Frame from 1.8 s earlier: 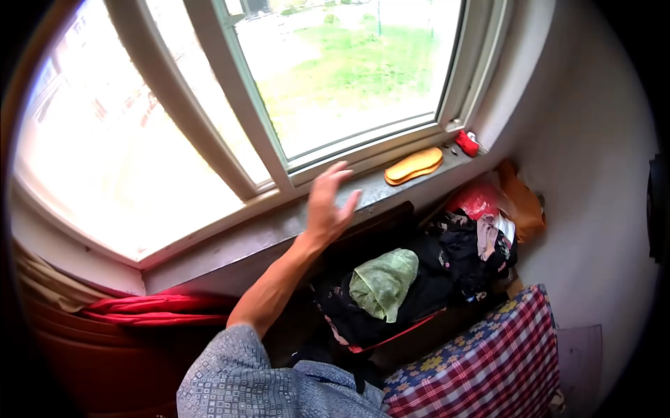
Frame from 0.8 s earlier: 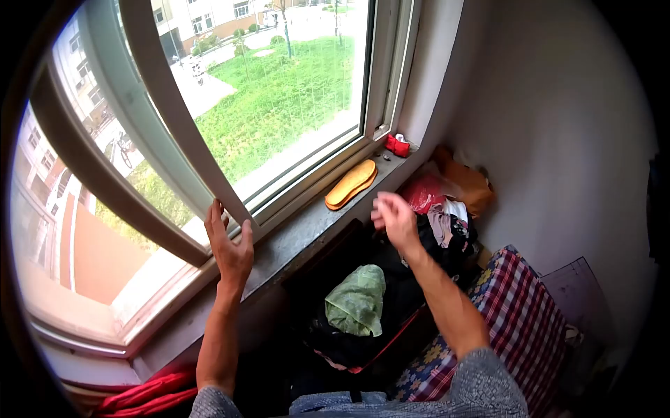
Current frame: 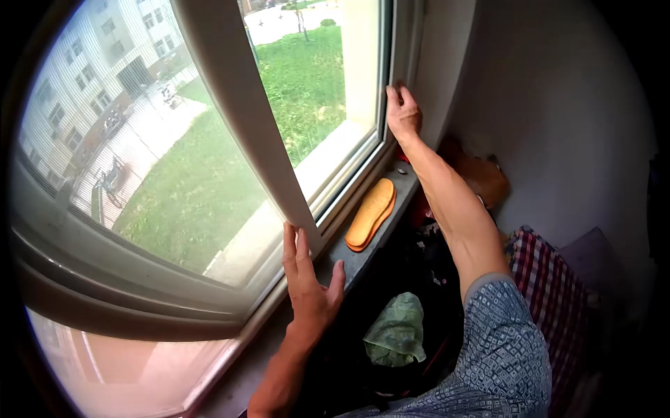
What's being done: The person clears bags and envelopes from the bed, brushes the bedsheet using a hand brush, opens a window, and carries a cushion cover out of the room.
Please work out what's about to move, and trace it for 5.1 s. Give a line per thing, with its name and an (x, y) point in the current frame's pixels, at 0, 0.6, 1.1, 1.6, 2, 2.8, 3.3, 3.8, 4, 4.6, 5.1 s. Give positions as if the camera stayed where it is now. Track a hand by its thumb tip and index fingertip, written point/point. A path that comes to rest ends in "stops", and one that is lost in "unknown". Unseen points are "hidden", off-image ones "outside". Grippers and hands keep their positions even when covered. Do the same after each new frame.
sliding window sash: (147, 188) (397, 209) (449, 259) (536, 349) (536, 349) (536, 349) hidden hidden hidden hidden hidden
left hand: (328, 257)/(297, 221) (379, 206)/(358, 173) (413, 185)/(386, 155) (424, 329)/(421, 306) (417, 341)/(415, 318) (473, 399)/(484, 386) outside outside outside stops
right hand: (376, 83)/(385, 80) (431, 227)/(434, 207) outside outside outside outside outside outside outside outside outside

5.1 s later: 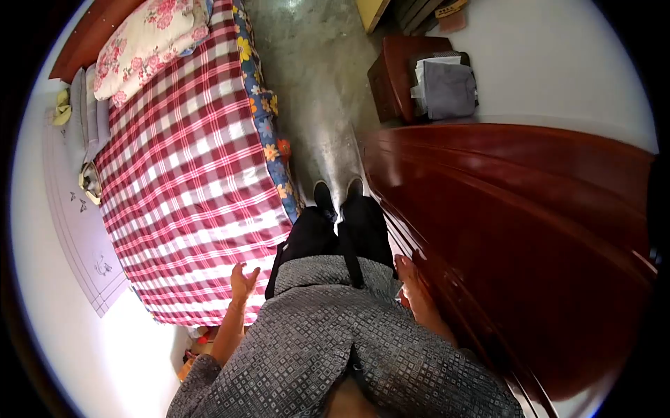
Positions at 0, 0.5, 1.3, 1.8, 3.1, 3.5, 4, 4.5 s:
left hand: (257, 267)/(243, 263) (240, 207)/(228, 202) (228, 58)/(219, 62) outside/(197, 7) outside outside outside outside
right hand: (394, 257)/(392, 255) (404, 239)/(399, 241) (390, 186)/(379, 195) (346, 45)/(342, 54) outside outside outside outside

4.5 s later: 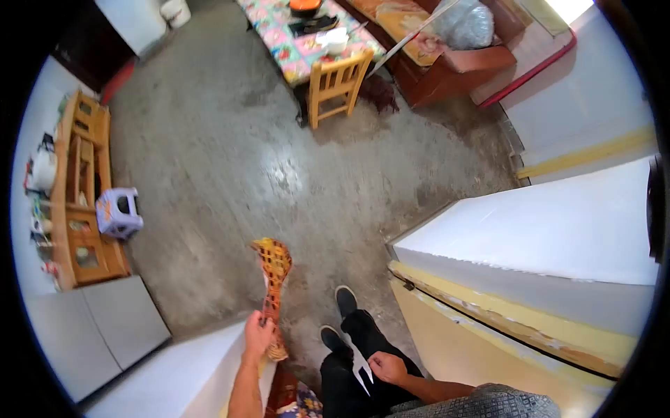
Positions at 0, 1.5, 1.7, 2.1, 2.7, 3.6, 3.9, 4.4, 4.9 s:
orange patterned cushion cover: (273, 287) (434, 79) (456, 79) (453, 85) (495, 106) (516, 132) (514, 131) (508, 124) (513, 151)
wooden-handled mop: (403, 44) (403, 44) (403, 44) (403, 44) (403, 44) (493, 5) (482, 3) (488, 1) (490, 7)
left hand: (273, 324)/(268, 325) (472, 17)/(472, 15) (480, 15)/(481, 12) (498, 17)/(499, 14) (533, 48)/(538, 47) (490, 21)/(488, 20) (482, 10)/(476, 8) (488, 14)/(482, 12) (496, 33)/(489, 30)
right hand: (371, 362)/(372, 360) (480, 118)/(473, 123) (496, 53)/(486, 60) (500, 21)/(491, 33) (529, 65)/(520, 69) (553, 94)/(547, 95) (554, 94)/(547, 95) (552, 98)/(546, 100) (560, 134)/(555, 135)

